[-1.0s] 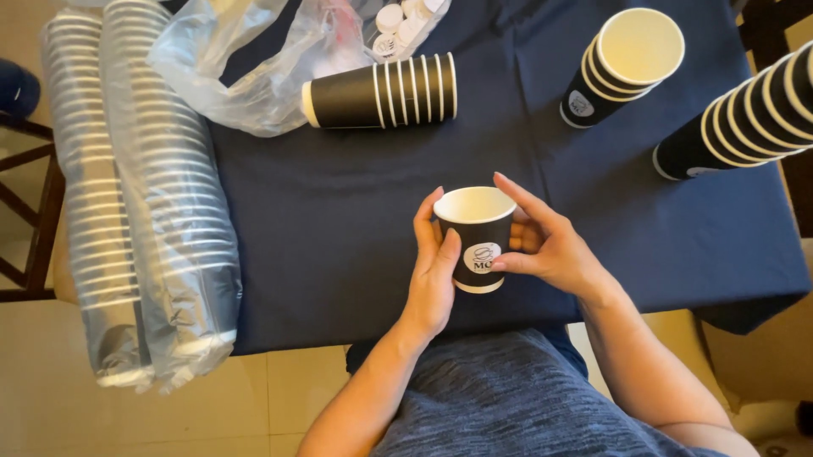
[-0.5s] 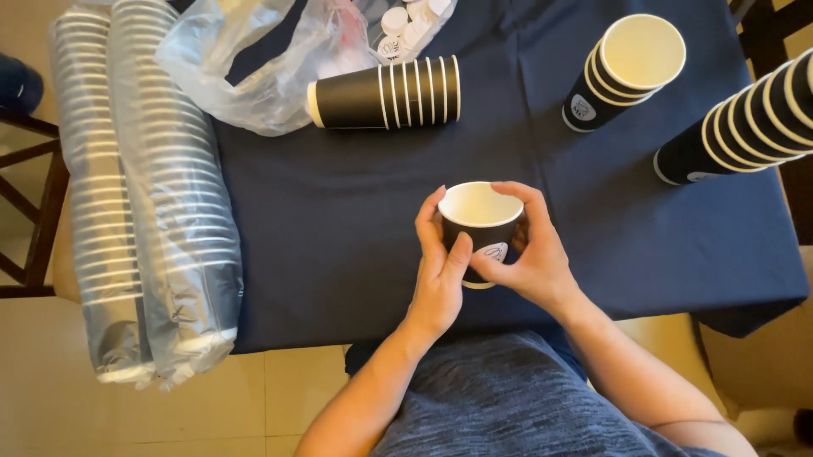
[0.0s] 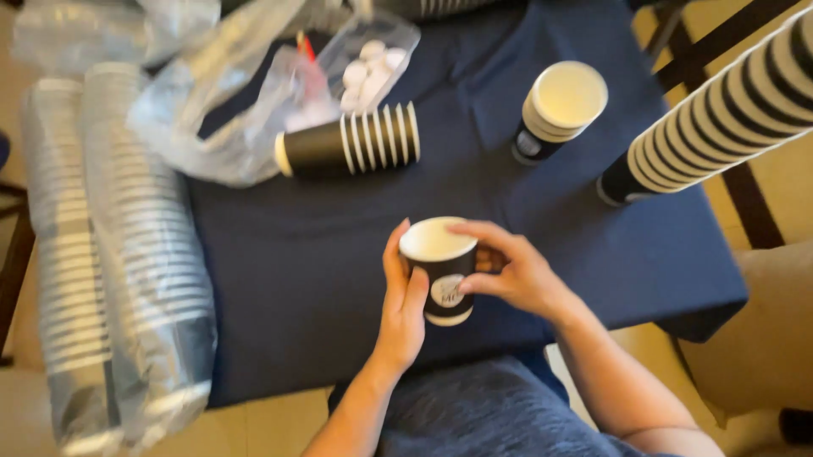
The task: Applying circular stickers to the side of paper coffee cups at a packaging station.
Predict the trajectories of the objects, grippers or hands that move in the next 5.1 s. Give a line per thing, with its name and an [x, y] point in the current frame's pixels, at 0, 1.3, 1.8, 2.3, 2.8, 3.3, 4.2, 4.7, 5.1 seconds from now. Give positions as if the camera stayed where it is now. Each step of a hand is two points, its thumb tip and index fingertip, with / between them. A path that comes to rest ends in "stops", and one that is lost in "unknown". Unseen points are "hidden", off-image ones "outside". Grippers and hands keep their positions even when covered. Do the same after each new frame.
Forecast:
black paper cup with round logo sticker: [441, 268] [562, 92] stops
plain black paper cup: [314, 150] [314, 150] [314, 150] [314, 150] [314, 150] [330, 163] [329, 190] [321, 193] [297, 217]
short stack of plain black paper cups: [375, 140] [375, 140] [375, 140] [375, 140] [375, 140] [380, 146] [379, 178] [387, 167] [381, 161]
left hand: [418, 272]/[403, 226] [396, 276]/[371, 238] [397, 277]/[371, 239] [398, 276]/[372, 240] [378, 244]/[350, 209] [350, 205]/[331, 128] [344, 222]/[334, 166] [344, 231]/[326, 193] [333, 262]/[310, 192]
right hand: [447, 291]/[445, 220] [533, 116]/[568, 109] [524, 123]/[556, 84] [541, 122]/[556, 89] [412, 146]/[416, 128] [396, 141]/[414, 97] [384, 213]/[361, 154] [399, 211]/[367, 156] [396, 195]/[374, 133]

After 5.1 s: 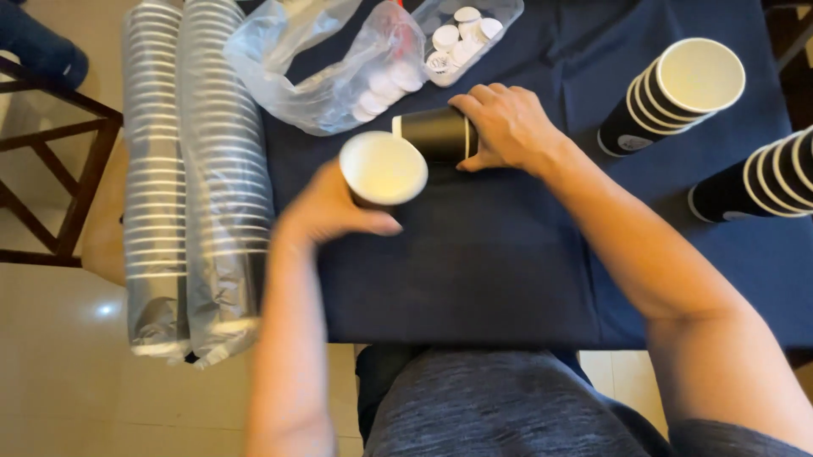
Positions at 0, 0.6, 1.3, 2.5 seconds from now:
plain black paper cup: [379, 175] [467, 230] [475, 223] [498, 206]
short stack of plain black paper cups: [457, 135] [453, 115] stops
left hand: [401, 228]/[387, 153] [471, 272]/[468, 197] [497, 257]/[475, 209] [493, 242]/[474, 188]
right hand: [465, 172]/[457, 105] [451, 57]/[449, 51] [455, 58]/[453, 51] [552, 192]/[550, 198]

